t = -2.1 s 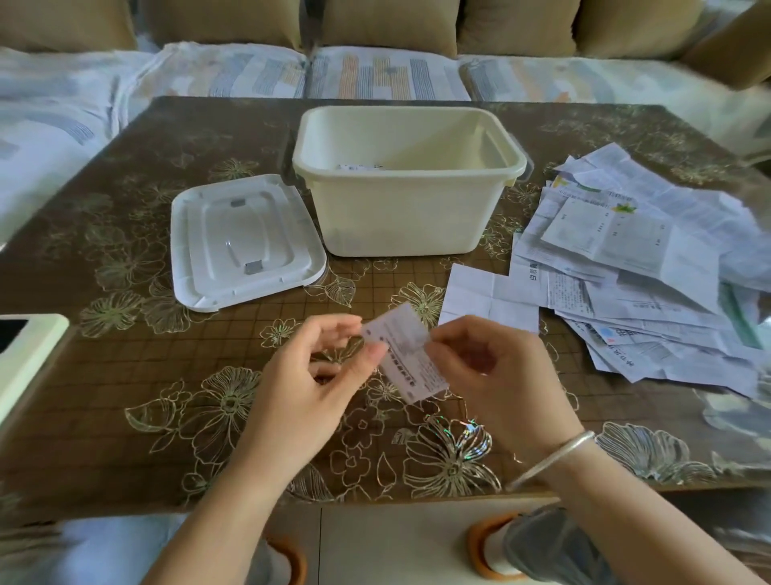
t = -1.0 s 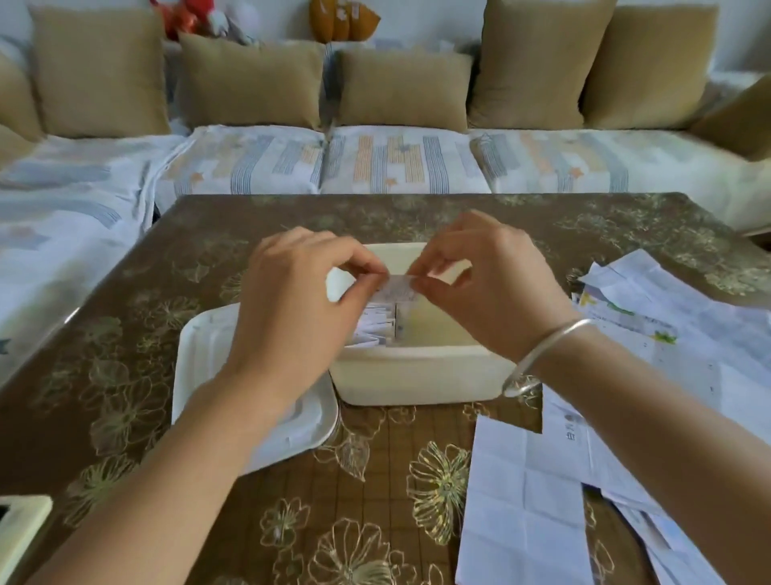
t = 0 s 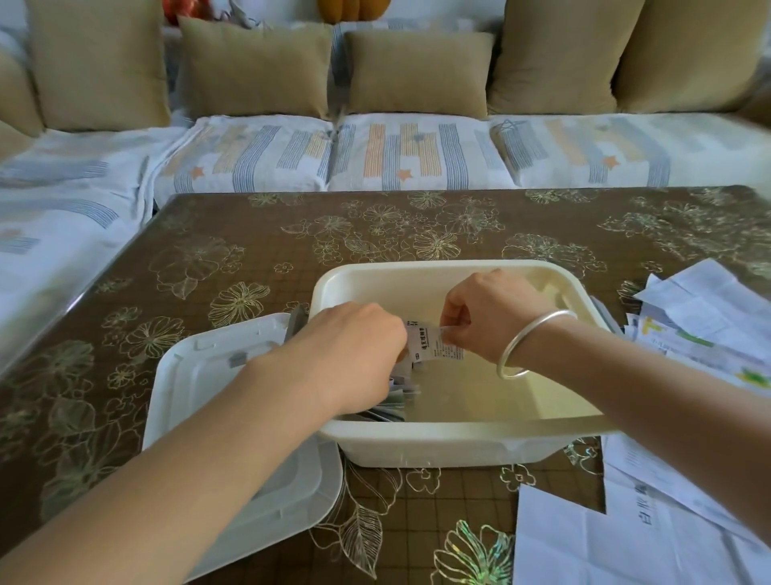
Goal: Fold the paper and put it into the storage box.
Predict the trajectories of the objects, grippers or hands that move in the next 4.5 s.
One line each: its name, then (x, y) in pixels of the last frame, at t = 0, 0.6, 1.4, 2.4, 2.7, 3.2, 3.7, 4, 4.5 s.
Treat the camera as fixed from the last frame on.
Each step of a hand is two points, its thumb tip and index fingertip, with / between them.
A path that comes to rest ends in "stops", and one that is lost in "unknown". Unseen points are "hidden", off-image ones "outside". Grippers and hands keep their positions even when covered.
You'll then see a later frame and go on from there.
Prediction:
small folded printed leaflet: (431, 341) (425, 342) (384, 354) hidden hidden hidden hidden hidden hidden
small creased leaflet with blank back: (578, 549) (578, 549) (578, 549) (578, 549) (554, 544) (512, 534) (485, 576) (481, 572) (476, 575)
left hand: (382, 352)/(398, 346) (374, 358)/(388, 363) (360, 292)/(383, 314) (458, 464)/(513, 497) outside outside outside outside outside
right hand: (441, 323)/(440, 325) (436, 330)/(439, 333) (395, 338)/(398, 327) (633, 554)/(631, 569) outside outside outside outside outside

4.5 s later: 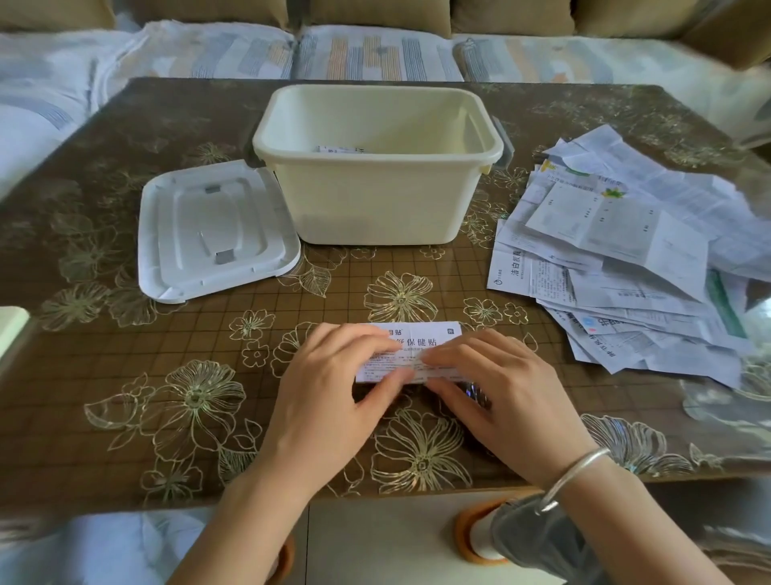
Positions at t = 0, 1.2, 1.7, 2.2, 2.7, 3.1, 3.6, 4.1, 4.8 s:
small creased leaflet with blank back: (410, 352) (422, 347) (411, 339) (393, 342) (397, 344) (397, 165) (374, 220) (374, 217) (331, 228)
left hand: (409, 366)/(399, 344) (394, 343)/(392, 332) (407, 349)/(401, 326) (380, 353)/(381, 320) (374, 322)/(371, 333) (263, 53)/(287, 58) (303, 95)/(343, 129) (315, 150)/(333, 171) (283, 100)/(326, 126)
right hand: (431, 376)/(428, 359) (416, 349)/(434, 320) (433, 305)/(417, 318) (401, 363)/(385, 350) (385, 346)/(384, 338) (389, 99)/(385, 91) (355, 145)/(353, 150) (361, 156)/(359, 159) (329, 170)/(329, 165)

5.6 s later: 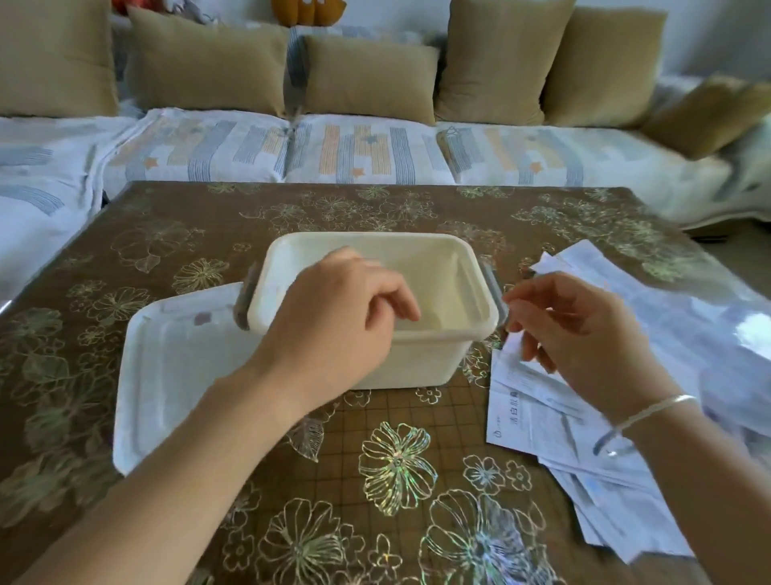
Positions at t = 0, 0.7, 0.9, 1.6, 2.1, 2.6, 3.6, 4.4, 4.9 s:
stiff off-white folded leaflet: hidden (621, 385) (619, 399) (443, 514) (372, 564) (383, 573) (376, 268) (358, 282) (362, 298)
left hand: (377, 289)/(419, 317) (450, 492)/(494, 520) (445, 499)/(490, 523) (445, 523)/(454, 487) (358, 548)/(378, 519) (391, 568)/(390, 528) (334, 299)/(348, 304) (343, 297)/(341, 280) (368, 280)/(377, 285)
right hand: (512, 304)/(505, 304) (570, 391)/(572, 370) (581, 417)/(578, 421) (495, 549)/(491, 535) (432, 574)/(431, 552) outside/(372, 573) (421, 246)/(413, 257) (368, 266)/(363, 269) (414, 244)/(409, 249)

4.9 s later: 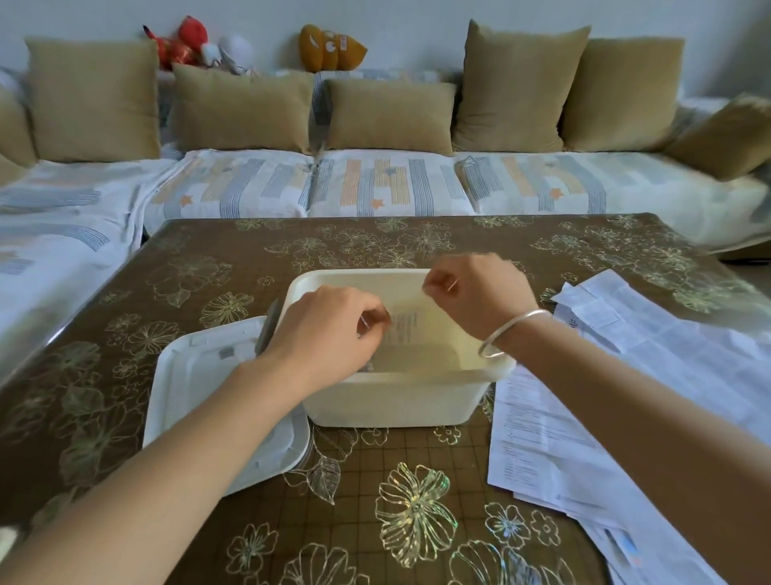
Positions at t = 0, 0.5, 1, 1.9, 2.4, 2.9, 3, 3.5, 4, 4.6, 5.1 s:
leaflet with yellow-green flower: (548, 434) (548, 434) (544, 493) outside outside outside (421, 561) (414, 564) (420, 568) (412, 559) outside
left hand: (383, 318)/(392, 322) (535, 463)/(551, 468) (487, 584)/(468, 480) outside outside/(397, 582) (369, 551)/(366, 535) (376, 559)/(360, 538) outside/(375, 556) outside/(401, 535) outside/(403, 554) outside/(382, 584)
right hand: (428, 281)/(424, 285) (548, 515)/(545, 434) (572, 570)/(560, 567) outside/(516, 575) outside/(524, 568) outside outside (465, 566)/outside outside/(440, 557) outside outside/(447, 574)

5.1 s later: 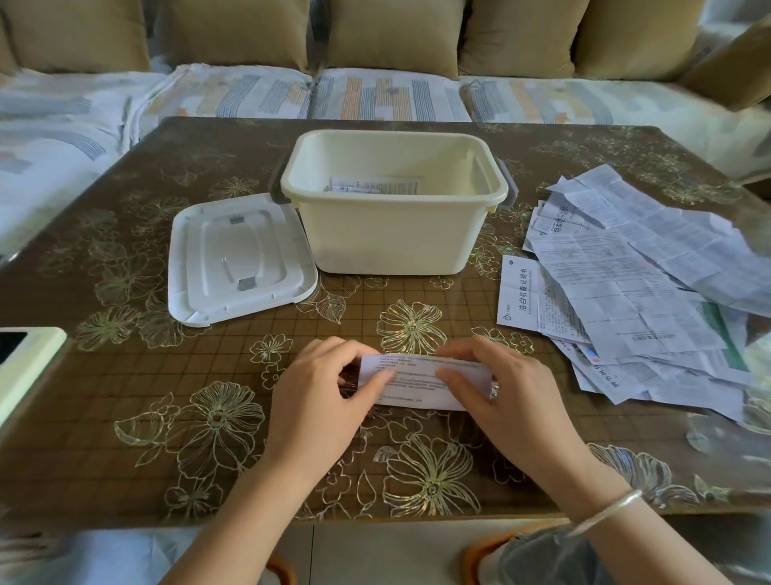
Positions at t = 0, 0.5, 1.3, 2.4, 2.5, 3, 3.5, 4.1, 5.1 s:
leaflet with yellow-green flower: (422, 381) (415, 382) (422, 376) (390, 379) (390, 382) (400, 286) (407, 157) (380, 182) (349, 185)
left hand: (394, 369)/(383, 365) (388, 380)/(370, 334) (423, 398)/(418, 363) (371, 403)/(378, 395) (370, 406)/(375, 401) (380, 273)/(389, 274) (357, 134)/(374, 141) (356, 208)/(352, 194) (345, 114)/(357, 128)
right hand: (441, 368)/(437, 352) (431, 374)/(444, 351) (432, 368)/(456, 370) (391, 414)/(394, 413) (386, 418)/(398, 415) (404, 290)/(404, 290) (415, 145)/(410, 150) (392, 157)/(398, 164) (342, 166)/(359, 177)

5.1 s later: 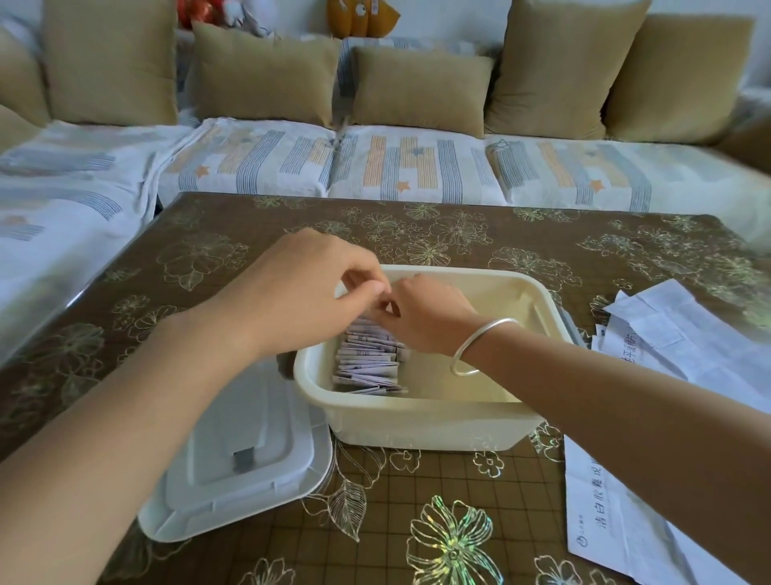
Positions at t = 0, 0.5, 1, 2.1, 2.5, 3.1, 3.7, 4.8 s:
thin white printed instruction sheet: (733, 506) (733, 506) (733, 506) outside outside (502, 570) outside outside
left hand: (380, 278)/(394, 292) (486, 374)/(504, 381) outside outside outside outside outside outside
right hand: (369, 303)/(389, 316) (603, 385)/(584, 390) (652, 563)/(667, 500) outside outside outside outside outside

